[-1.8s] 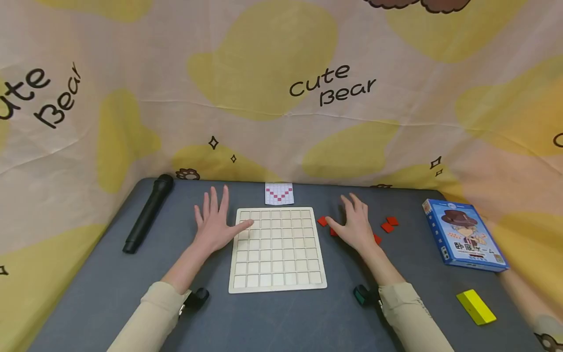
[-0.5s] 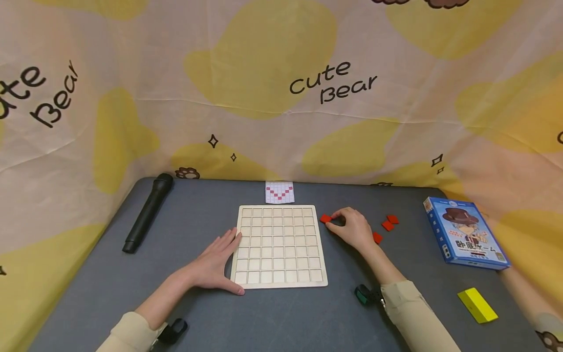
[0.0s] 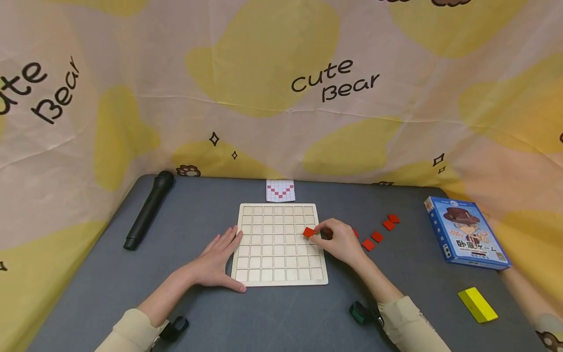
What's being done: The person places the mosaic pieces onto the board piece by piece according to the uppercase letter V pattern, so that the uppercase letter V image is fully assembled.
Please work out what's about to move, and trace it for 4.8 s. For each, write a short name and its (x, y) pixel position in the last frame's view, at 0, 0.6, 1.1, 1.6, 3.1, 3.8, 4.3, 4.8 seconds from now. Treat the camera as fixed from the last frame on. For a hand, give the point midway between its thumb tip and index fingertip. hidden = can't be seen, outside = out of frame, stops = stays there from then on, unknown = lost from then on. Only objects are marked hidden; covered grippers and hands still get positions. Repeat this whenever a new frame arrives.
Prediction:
red square tile: (309, 233) (282, 258) stops
red square tile: (336, 228) (336, 228) (336, 228) (336, 228) (336, 228) (329, 228) (302, 233) (276, 245)
right hand: (310, 236) (284, 260) (281, 263) (281, 263) (337, 230) (330, 231) (303, 237) (277, 248)

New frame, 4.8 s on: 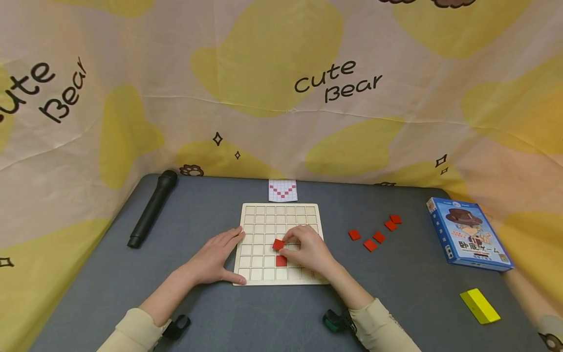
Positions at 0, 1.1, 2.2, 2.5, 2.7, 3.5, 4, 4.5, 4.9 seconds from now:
red square tile: (355, 235) (355, 235) (354, 234) (352, 235) (351, 233) (314, 234) (278, 238) (260, 237) (258, 238)
right hand: (279, 248) (277, 248) (350, 236) (352, 236) (350, 235) (311, 235) (275, 239) (258, 240) (256, 240)

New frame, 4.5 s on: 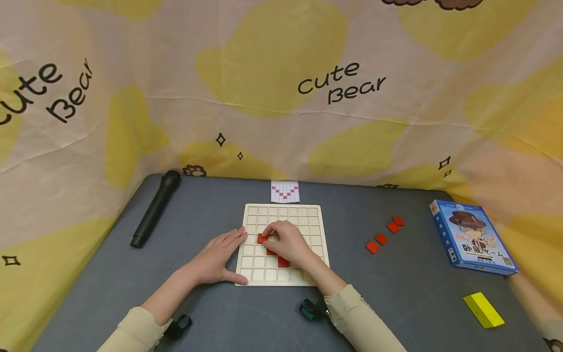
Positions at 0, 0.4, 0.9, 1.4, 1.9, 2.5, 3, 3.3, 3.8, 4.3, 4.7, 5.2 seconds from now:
red square tile: (373, 247) (373, 247) (373, 247) (373, 247) (371, 245) (368, 246) (362, 245) (348, 241) (318, 237) (290, 234) (268, 232) (253, 228)
right hand: (260, 240) (258, 240) (276, 237) (321, 238) (358, 246) (366, 246) (360, 246) (347, 243) (315, 238) (287, 235) (265, 232) (252, 231)

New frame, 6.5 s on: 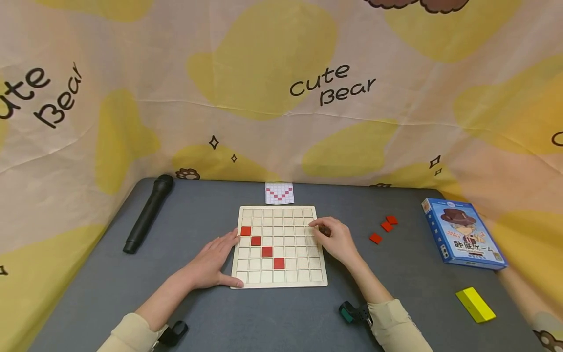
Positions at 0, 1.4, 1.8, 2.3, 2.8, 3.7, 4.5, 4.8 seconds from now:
red square tile: (375, 238) (374, 238) (371, 237) (345, 236) (309, 241) (290, 250) stops
right hand: (308, 229) (375, 240) (369, 238) (343, 237) (307, 243) (289, 251) (314, 240) (336, 232)

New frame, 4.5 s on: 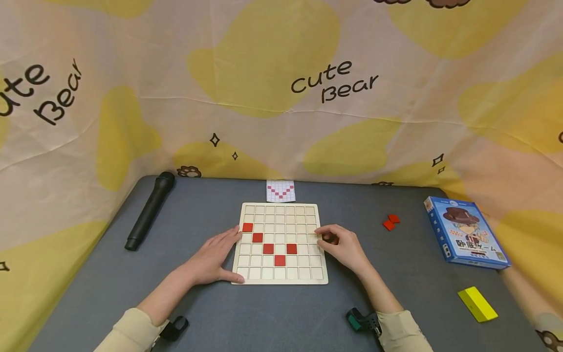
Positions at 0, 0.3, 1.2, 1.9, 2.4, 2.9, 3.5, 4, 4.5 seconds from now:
red square tile: (388, 225) (388, 225) (388, 224) (386, 224) (372, 223) (347, 225) (318, 231) (304, 237) (302, 238)
right hand: (315, 238) (338, 230) (388, 225) (386, 225) (371, 224) (346, 225) (317, 233) (303, 238) (301, 238)

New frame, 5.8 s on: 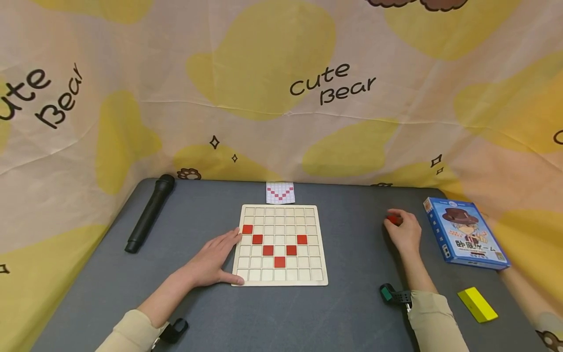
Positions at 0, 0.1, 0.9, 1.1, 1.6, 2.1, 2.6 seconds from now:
red square tile: (393, 218) (394, 219) (393, 219) (392, 219) (377, 220) (353, 223) (325, 228)
right hand: (385, 216) (389, 218) (392, 219) (391, 219) (375, 220) (351, 223) (325, 228)

